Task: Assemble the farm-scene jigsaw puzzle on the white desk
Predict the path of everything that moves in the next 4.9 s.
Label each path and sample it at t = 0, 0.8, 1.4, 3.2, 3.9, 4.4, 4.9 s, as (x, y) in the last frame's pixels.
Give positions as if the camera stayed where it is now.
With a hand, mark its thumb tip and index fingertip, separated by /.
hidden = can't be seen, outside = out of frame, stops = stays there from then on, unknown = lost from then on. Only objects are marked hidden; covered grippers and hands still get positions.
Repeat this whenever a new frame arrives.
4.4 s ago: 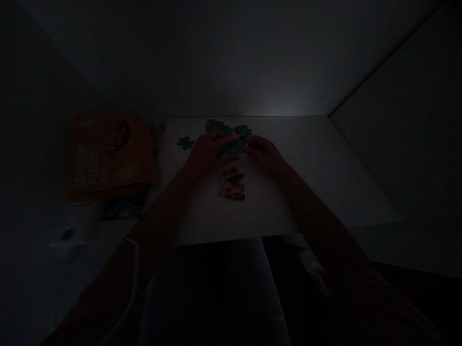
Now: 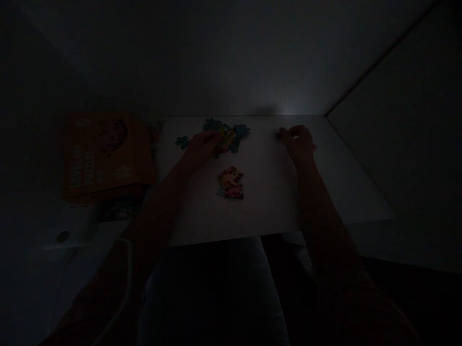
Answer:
yellow-green puzzle piece: (227, 140) (255, 135) (271, 131) hidden hidden hidden hidden
green patterned puzzle piece: hidden hidden hidden hidden (247, 132) (269, 129) hidden
red and orange patterned puzzle piece: hidden hidden hidden (214, 138) (223, 144) (229, 146) (271, 131)
left hand: (225, 134)/(223, 139) (220, 151)/(212, 138) (219, 151)/(219, 139) (225, 138)/(219, 134) (223, 133)/(224, 140) (229, 137)/(230, 138) (220, 151)/(221, 137)

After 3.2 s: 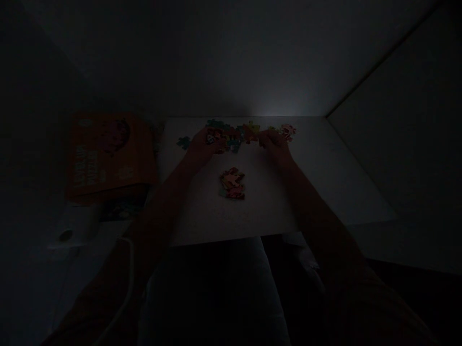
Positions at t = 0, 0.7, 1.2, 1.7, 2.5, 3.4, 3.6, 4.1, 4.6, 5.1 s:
green patterned puzzle piece: hidden (248, 132) (270, 130) hidden hidden hidden hidden hidden hidden hidden
red and orange patterned puzzle piece: (216, 138) (224, 144) (230, 146) (273, 131) (272, 130) hidden hidden hidden hidden hidden
red and white puzzle piece: hidden hidden hidden hidden hidden (241, 132) (232, 134) (226, 138) (228, 137) (235, 130)
left hand: (226, 139)/(220, 134) (225, 133)/(225, 140) (230, 137)/(231, 138) (222, 151)/(223, 137) (222, 150)/(219, 132) (219, 145)/(213, 131) (231, 141)/(225, 129) (228, 133)/(226, 127) (233, 138)/(226, 131) (224, 139)/(216, 126)
right hand: (258, 129)/(262, 141) (261, 135)/(263, 140) (244, 146)/(245, 146) (252, 144)/(261, 129) (220, 151)/(226, 130) (244, 124)/(244, 132) (240, 125)/(236, 135) (234, 129)/(231, 133) (235, 125)/(240, 138) (245, 118)/(246, 131)

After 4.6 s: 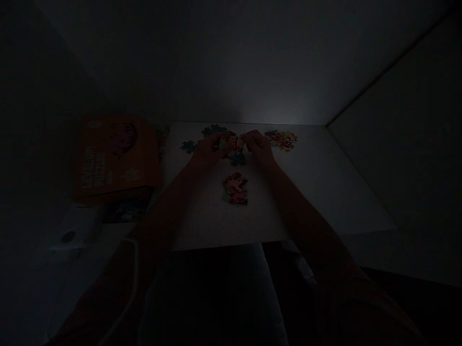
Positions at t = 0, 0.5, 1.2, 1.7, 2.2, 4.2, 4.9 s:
red and white puzzle piece: (234, 143) (241, 138) (219, 168) stops
pale green puzzle piece with teal back: (238, 158) (238, 158) (238, 158) (242, 147) (234, 154) (231, 168) (231, 168)
light green puzzle piece: (223, 144) (221, 137) (209, 132) (210, 133) (216, 133) (218, 137) (233, 143)
left hand: (237, 144)/(230, 136) (228, 144)/(220, 131) (218, 133)/(207, 126) (218, 133)/(209, 127) (223, 137)/(216, 131) (221, 135)/(215, 132) (216, 128)/(215, 131)
right hand: (239, 132)/(244, 144) (249, 126)/(250, 137) (235, 142)/(239, 144) (235, 150)/(237, 144) (226, 154)/(229, 159) unknown

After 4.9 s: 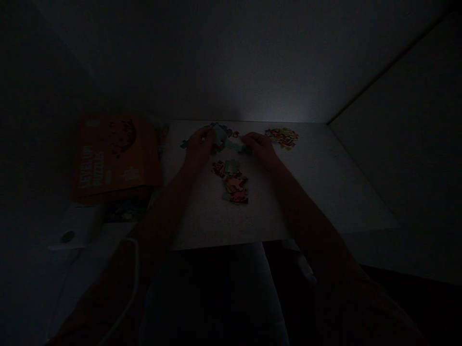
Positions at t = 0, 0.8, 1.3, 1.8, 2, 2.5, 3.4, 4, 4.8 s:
light green puzzle piece: (233, 141) (228, 166) stops
teal-backed puzzle piece: (245, 149) (245, 149) (242, 147) (243, 147) (244, 141) (239, 140) (241, 145) hidden hidden
red barn puzzle piece: hidden hidden hidden hidden hidden hidden (222, 144) (227, 141) (236, 138)
left hand: (217, 127)/(216, 130) (213, 122)/(214, 131) (216, 124)/(216, 133) (216, 124)/(215, 134) (220, 128)/(218, 136) (235, 140)/(229, 135) (219, 137)/(218, 128) (230, 138)/(222, 128) (230, 134)/(227, 137)
right hand: (239, 135)/(243, 145) (237, 142)/(243, 142) (237, 152)/(244, 144) (236, 154)/(242, 142) (236, 145)/(244, 136) (231, 149)/(230, 148) (242, 138)/(245, 135) (233, 144)/(236, 131) (239, 135)/(240, 144)

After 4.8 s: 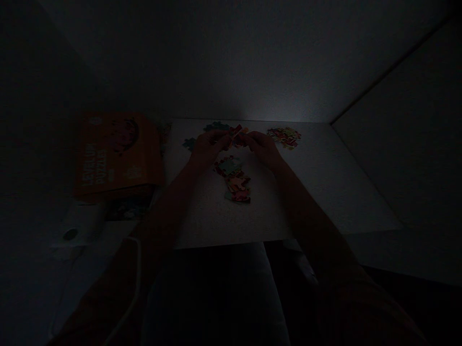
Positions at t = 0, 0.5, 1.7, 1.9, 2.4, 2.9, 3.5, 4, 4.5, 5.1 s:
red barn puzzle piece: (238, 136) (234, 169) (234, 169) (234, 169) (234, 169) (234, 169) hidden hidden hidden hidden
dark red puzzle piece: hidden (223, 129) (268, 130) (274, 130) hidden hidden hidden hidden hidden hidden
orange and yellow puzzle piece: hidden hidden (212, 142) (213, 139) (235, 140) (232, 156) stops
mint green edge puzzle piece: hidden hidden hidden hidden hidden (207, 135) (233, 136) (231, 129) (220, 163) (220, 163)
left hand: (232, 132)/(229, 136) (220, 122)/(216, 127) (214, 150)/(212, 137) (214, 147)/(216, 136) (235, 147)/(239, 138) (220, 137)/(215, 130) (231, 147)/(235, 145) (227, 128)/(220, 128) (215, 126)/(214, 134) (232, 140)/(229, 132)
right hand: (242, 133)/(243, 143) (238, 144)/(242, 149) unknown

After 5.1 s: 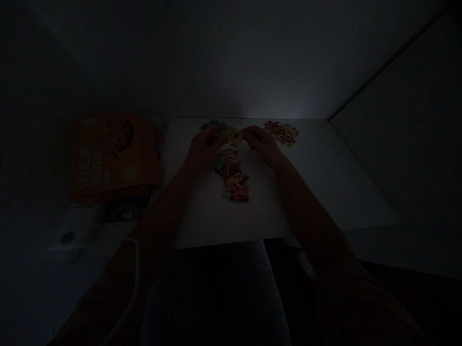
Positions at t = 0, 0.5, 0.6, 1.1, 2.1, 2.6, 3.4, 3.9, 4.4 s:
yellow puzzle piece: (232, 135) (268, 124) (264, 124) (265, 124) (265, 124) hidden hidden hidden hidden
orange and red spotted puzzle piece: hidden hidden hidden (200, 139) (227, 150) (263, 127) (258, 129) stops
left hand: (229, 138)/(226, 130) (214, 147)/(205, 134) (214, 148)/(205, 136) (205, 130)/(203, 136) (216, 125)/(214, 138) (215, 148)/(220, 140) (217, 148)/(205, 129) (215, 147)/(207, 133) (212, 136)/(208, 140)
right hand: (238, 132)/(240, 137) (268, 116)/(271, 124) (260, 120)/(265, 127) (242, 135)/(247, 137) (230, 147)/(235, 153) (261, 118)/(257, 132) (233, 145)/(238, 148) stops

